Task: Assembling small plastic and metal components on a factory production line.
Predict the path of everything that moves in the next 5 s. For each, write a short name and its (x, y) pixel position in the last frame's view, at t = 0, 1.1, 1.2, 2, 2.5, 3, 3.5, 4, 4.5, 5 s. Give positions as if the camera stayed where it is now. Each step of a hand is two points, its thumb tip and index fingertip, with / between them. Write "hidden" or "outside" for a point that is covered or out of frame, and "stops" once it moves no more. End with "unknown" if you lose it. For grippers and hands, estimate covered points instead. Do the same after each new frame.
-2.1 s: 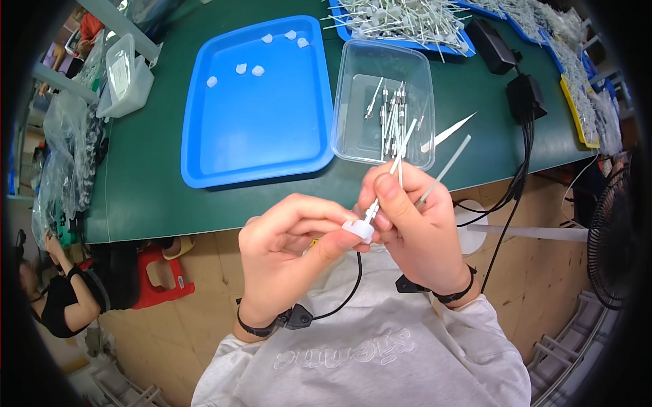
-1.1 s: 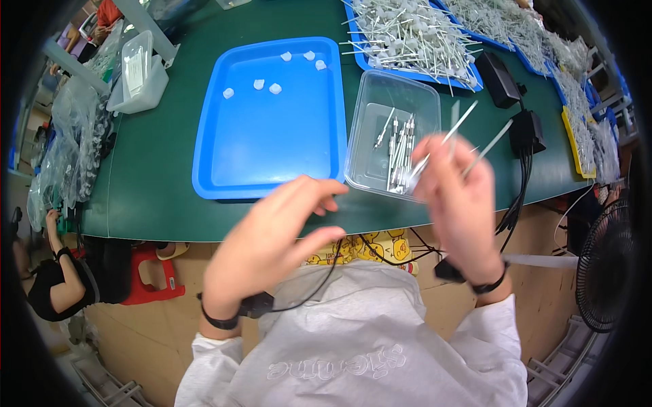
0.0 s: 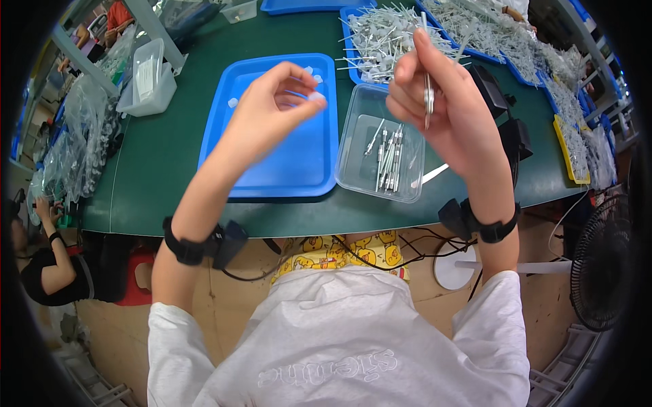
white plastic cap: (316, 99) (363, 233) (364, 234) (367, 236) (378, 245) (378, 231) (373, 240) (359, 271) (367, 248) hidden
white rod with metal tip: (428, 76) (444, 274) (443, 280) (437, 273) (441, 280) (416, 206) (394, 204) (387, 231) (390, 200) hidden
white rod with metal tip: hidden (451, 299) (447, 306) (436, 295) (441, 301) (418, 194) (396, 195) (387, 231) (383, 216) hidden
left hand: (321, 104)/(313, 92) (354, 253)/(368, 217) (355, 253)/(372, 221) (354, 254)/(370, 225) (382, 275)/(375, 237) (354, 235)/(369, 225) (359, 244)/(371, 244) (347, 277)/(345, 269) (343, 253)/(340, 245) (278, 109)/(263, 115)
right hand: (427, 40)/(398, 83) (390, 285)/(394, 249) (389, 286)/(394, 250) (390, 265)/(398, 249) (386, 278)/(388, 251) (401, 216)/(386, 215) (395, 208)/(372, 228) (364, 259)/(350, 254) (371, 238)/(359, 230) (396, 20)/(409, 35)

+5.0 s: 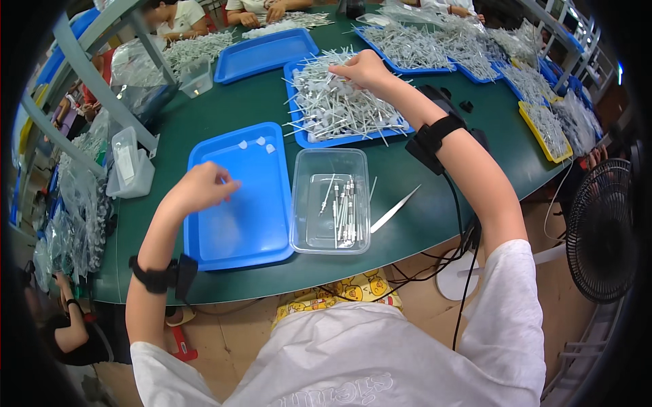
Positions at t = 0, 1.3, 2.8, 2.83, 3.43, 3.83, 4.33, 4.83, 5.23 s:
white plastic cap: hidden (279, 294) (294, 319) (294, 318) (294, 322) (294, 328) (302, 337) (308, 346) (315, 304)
white rod with metal tip: hidden (341, 277) (330, 345) (331, 345) (332, 347) (330, 352) (346, 356) (359, 361) (351, 276)
left hand: (238, 188)/(228, 194) (272, 307)/(277, 278) (294, 331)/(297, 301) (294, 330)/(296, 301) (294, 334)/(295, 305) (295, 338)/(298, 311) (307, 345)/(304, 327) (313, 346)/(314, 334) (299, 305)/(312, 289)
right hand: (330, 70)/(347, 81) (324, 293)/(319, 269) (310, 352)/(323, 331) (311, 351)/(323, 330) (313, 352)/(322, 331) (314, 362)/(328, 341) (315, 358)/(332, 342) (327, 371)/(340, 350) (336, 282)/(335, 282)

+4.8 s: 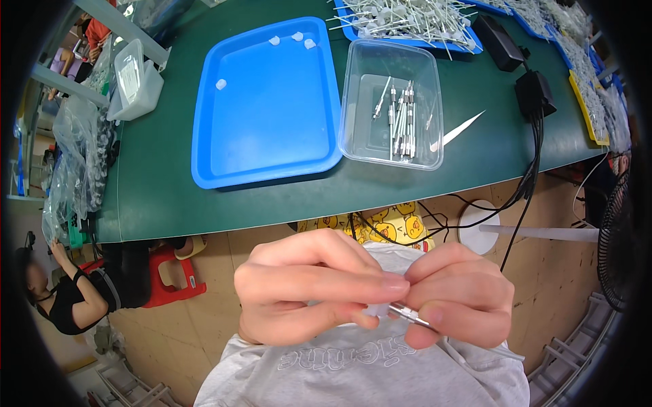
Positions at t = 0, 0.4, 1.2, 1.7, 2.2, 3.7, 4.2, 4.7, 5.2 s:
white plastic cap: (378, 307) (385, 235) (397, 239) (403, 238) (389, 238) hidden hidden hidden hidden
white rod with metal tip: (453, 333) (442, 194) (421, 186) (408, 187) (434, 192) hidden hidden hidden hidden
white plastic cap: (274, 41) (274, 41) (274, 41) (274, 41) (274, 41) (274, 41) (282, 40) (476, 159) (418, 226)
white rod with metal tip: (430, 116) (430, 116) (430, 116) (430, 116) hidden (436, 121) (450, 107) (560, 131) (526, 257)
left hand: (375, 303)/(387, 286) (364, 237)/(378, 211) (373, 252)/(390, 218) (368, 263)/(390, 223) (382, 241)/(387, 216) (263, 59)/(259, 46) (278, 47)/(274, 37) (428, 190)/(434, 127) (406, 259)/(406, 199)
right hand: (398, 345)/(431, 314) (421, 201)/(415, 203) (420, 185)/(400, 201) (410, 183)/(389, 206) (409, 208)/(406, 204) (434, 116)/(448, 119) (451, 115)/(461, 126) (528, 138)/(525, 120) (482, 270)/(502, 235)

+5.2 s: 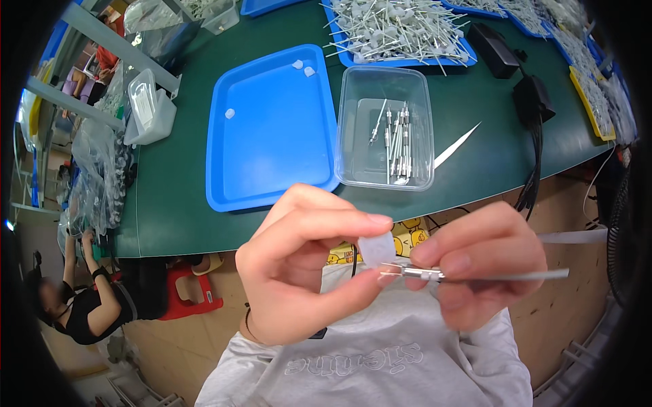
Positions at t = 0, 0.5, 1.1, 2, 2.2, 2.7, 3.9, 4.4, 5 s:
white plastic cap: (376, 248) (383, 275) (371, 264) (373, 285) (372, 284) (371, 283) (376, 282) (376, 283) (402, 256)
white rod with metal tip: (479, 276) (483, 303) (475, 317) (448, 327) (447, 328) (423, 319) (401, 304) (393, 300) (435, 212)
left hand: (380, 275)/(370, 226) (377, 304)/(374, 244) (349, 264)/(367, 241) (352, 251)/(382, 295) (351, 251)/(378, 294) (346, 251)/(376, 294) (359, 261)/(372, 286) (362, 262)/(372, 291) (377, 264)/(394, 256)
right hand: (437, 286)/(454, 256) (424, 311)/(449, 281) (417, 321)/(449, 296) (399, 326)/(423, 306) (398, 330)/(424, 304) (395, 329)/(419, 303) (398, 312)/(414, 303) (391, 304)/(415, 285) (432, 222)/(413, 221)

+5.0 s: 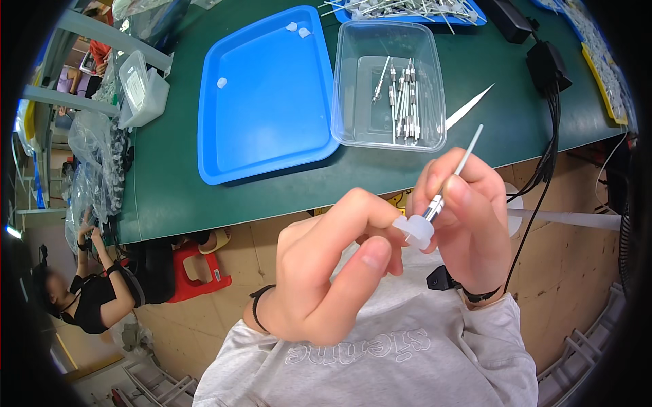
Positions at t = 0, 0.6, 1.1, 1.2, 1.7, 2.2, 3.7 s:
white plastic cap: (414, 231) (405, 249) (403, 256) (404, 254) (400, 251) (394, 282) hidden
white rod with metal tip: (453, 176) (430, 192) (446, 199) (458, 201) (472, 218) (466, 231) hidden
left hand: (382, 240)/(403, 230) (391, 253)/(396, 261) (388, 257)/(406, 258) (391, 251)/(403, 250) (395, 243)/(403, 248) (385, 271)/(392, 272) (247, 83)/(231, 71)
right hand: (450, 187)/(426, 187) (437, 204)/(410, 206) (436, 212)/(427, 203) (436, 222)/(434, 206) (431, 246)/(429, 229) (423, 275)/(418, 258) (410, 98)/(420, 95)

